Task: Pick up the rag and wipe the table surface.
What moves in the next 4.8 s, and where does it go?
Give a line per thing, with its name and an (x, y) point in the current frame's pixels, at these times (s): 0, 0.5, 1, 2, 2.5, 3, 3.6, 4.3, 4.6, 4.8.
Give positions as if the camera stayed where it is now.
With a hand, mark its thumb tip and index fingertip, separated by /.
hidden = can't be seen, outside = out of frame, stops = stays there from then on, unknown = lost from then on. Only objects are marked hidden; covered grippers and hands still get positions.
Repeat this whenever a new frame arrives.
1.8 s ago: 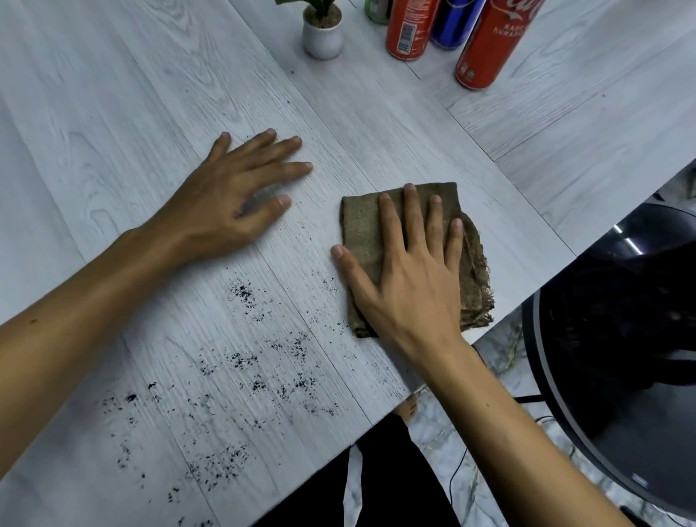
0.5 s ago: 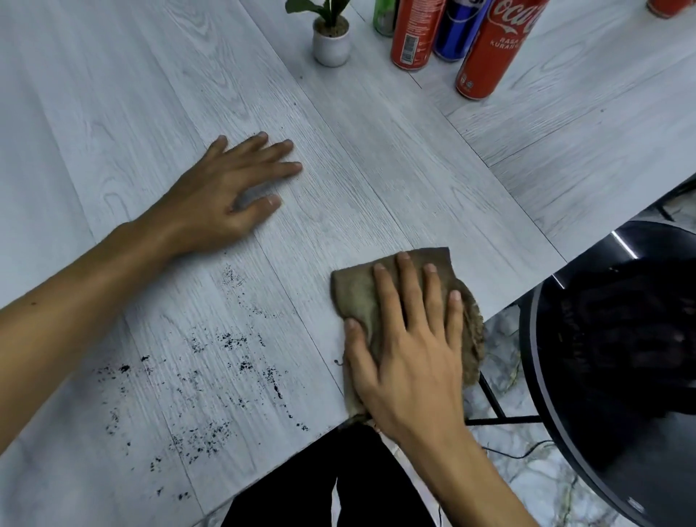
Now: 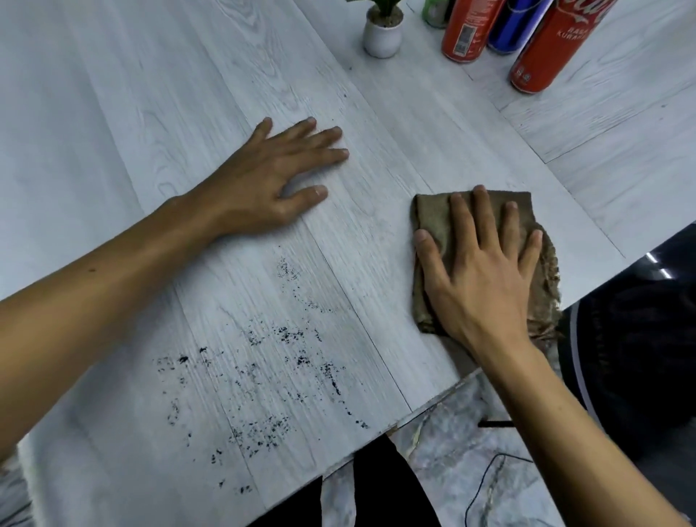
brown rag: (484, 264) (417, 247) (359, 272) (395, 361) (401, 281) (303, 303) (245, 380) (348, 407) (377, 365) (352, 344)
left hand: (322, 188)/(343, 146) (316, 182)/(340, 144) (303, 182)/(325, 149) (289, 208)/(306, 170) (270, 202)/(291, 166) (250, 197)/(277, 169) (243, 224)/(268, 189) (232, 255)/(257, 217) (218, 255)/(242, 220) (194, 245)/(229, 221)
right hand: (425, 231)/(459, 196) (356, 222)/(384, 178) (294, 252)/(318, 205) (345, 359)/(363, 301) (340, 250)/(370, 206) (230, 291)/(256, 235) (171, 387)/(186, 324) (297, 420)/(315, 348) (317, 337)/(348, 276) (289, 318)/(316, 257)

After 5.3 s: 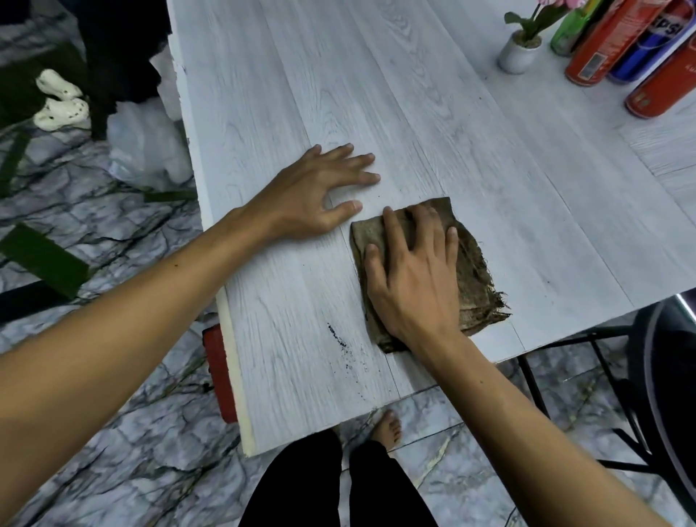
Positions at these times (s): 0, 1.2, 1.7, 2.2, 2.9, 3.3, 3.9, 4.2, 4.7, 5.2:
brown rag: (424, 274) (406, 336) (430, 273) (485, 223) (526, 298) (488, 294) (515, 209) (578, 209) (616, 252) (638, 260)
left hand: (358, 202)/(376, 172) (349, 219)/(365, 183) (351, 217)/(363, 175) (369, 210)/(382, 169) (405, 224)/(421, 184) (402, 200)/(418, 172) (414, 203)/(426, 166) (443, 213)/(453, 172) (464, 231)/(470, 190) (574, 273)/(562, 213)
right hand: (376, 243)/(394, 208) (359, 354)/(353, 307) (379, 270)/(371, 231) (436, 216)/(431, 185) (470, 310)/(466, 265) (425, 296)/(416, 253) (456, 210)/(451, 176) (513, 202)/(515, 170) (547, 240)/(551, 212) (664, 248)/(670, 197)

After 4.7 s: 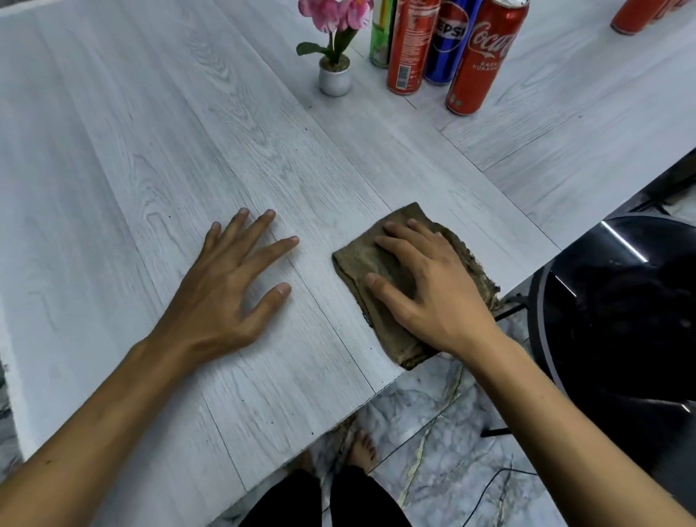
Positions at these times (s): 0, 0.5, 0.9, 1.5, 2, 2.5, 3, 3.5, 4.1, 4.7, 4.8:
brown rag: (413, 283) (424, 292) (428, 287) (420, 284) (419, 285) (422, 291) (446, 290) (563, 306) (687, 361) (651, 403) (635, 403)
left hand: (286, 286)/(291, 237) (368, 321)/(346, 260) (405, 309)/(372, 257) (405, 300)/(379, 268) (407, 304)/(387, 272) (405, 298)/(393, 288) (425, 293)/(417, 291) (602, 301)/(577, 292) outside (690, 380)/(687, 370) (672, 381)/(669, 372)
right hand: (371, 273)/(378, 239) (462, 264)/(465, 207) (451, 265)/(436, 210) (446, 273)/(419, 232) (449, 273)/(423, 243) (458, 264)/(452, 258) (495, 252)/(485, 247) (666, 280)/(662, 263) outside outside outside

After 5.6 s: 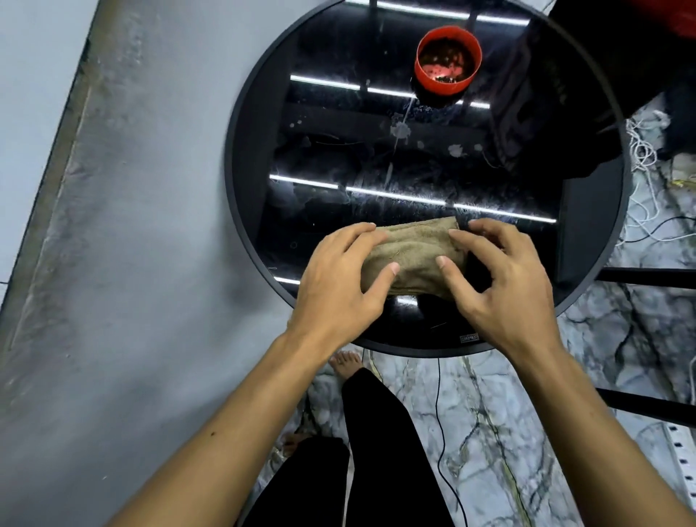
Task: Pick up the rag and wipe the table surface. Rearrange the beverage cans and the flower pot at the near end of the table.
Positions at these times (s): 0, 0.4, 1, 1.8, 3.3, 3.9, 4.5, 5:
left hand: (395, 265)/(385, 231) (381, 259)/(371, 201) (32, 227)/outside outside outside outside outside outside
right hand: (444, 259)/(456, 234) (410, 249)/(413, 200) (77, 184)/(64, 94) outside outside outside outside outside

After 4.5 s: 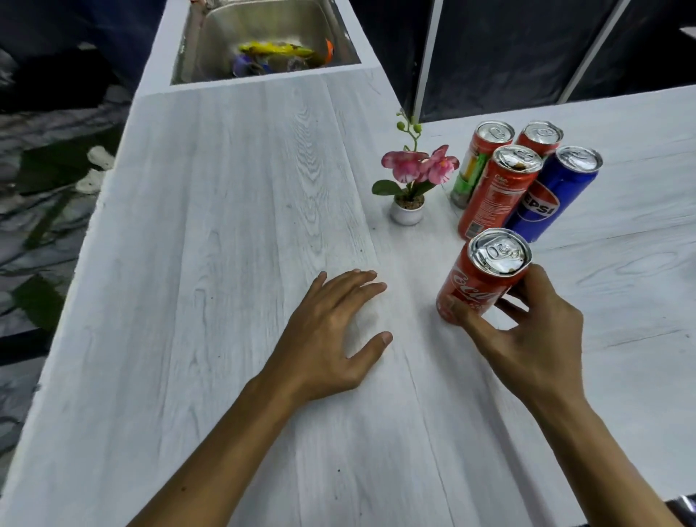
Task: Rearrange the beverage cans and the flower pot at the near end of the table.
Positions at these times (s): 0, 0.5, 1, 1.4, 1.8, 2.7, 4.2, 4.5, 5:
red Coca-Cola can: (483, 276) (326, 286) (197, 268) (168, 271) (173, 260) (184, 240) (170, 252) stops
left hand: (388, 331)/(383, 283) (245, 350)/(244, 297) (159, 353)/(161, 305) (129, 358)/(131, 311) (124, 359)/(128, 314) (139, 344)/(141, 303) (299, 364)/(298, 304) (376, 355)/(375, 299) (482, 304)/(462, 258)
right hand: (454, 309)/(492, 259) (287, 318)/(333, 270) (149, 299)/(202, 250) (121, 300)/(170, 254) (124, 289)/(172, 246) (134, 266)/(183, 227) (310, 350)/(335, 298) (398, 353)/(416, 303) (513, 316)/(534, 277)

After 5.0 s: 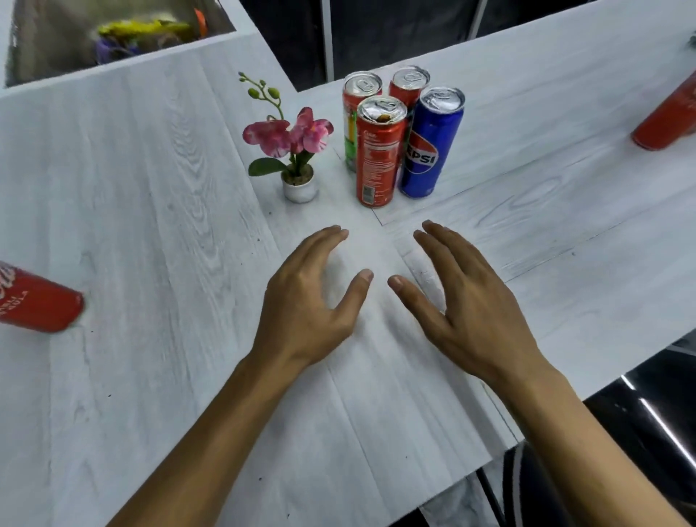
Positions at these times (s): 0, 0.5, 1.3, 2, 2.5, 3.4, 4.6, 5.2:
opened red soda can: (378, 152) (378, 152) (373, 154) (293, 231) (134, 281) (65, 248) (49, 262) (49, 262)
blue Pepsi can: (431, 142) (431, 142) (432, 144) (384, 215) (217, 260) (127, 225) (130, 236) (130, 236)
left hand: (370, 272)/(347, 228) (389, 182)/(339, 157) (402, 162)/(360, 145) (316, 255)/(272, 228) (146, 307)/(104, 285) (79, 262)/(26, 252) (101, 278)/(8, 283) (215, 334)/(188, 297)
right hand: (396, 278)/(419, 232) (440, 176)/(467, 151) (415, 166)/(444, 136) (362, 257)/(393, 209) (190, 308)/(226, 248) (100, 265)/(145, 218) (134, 272)/(185, 218) (215, 300)/(236, 257)

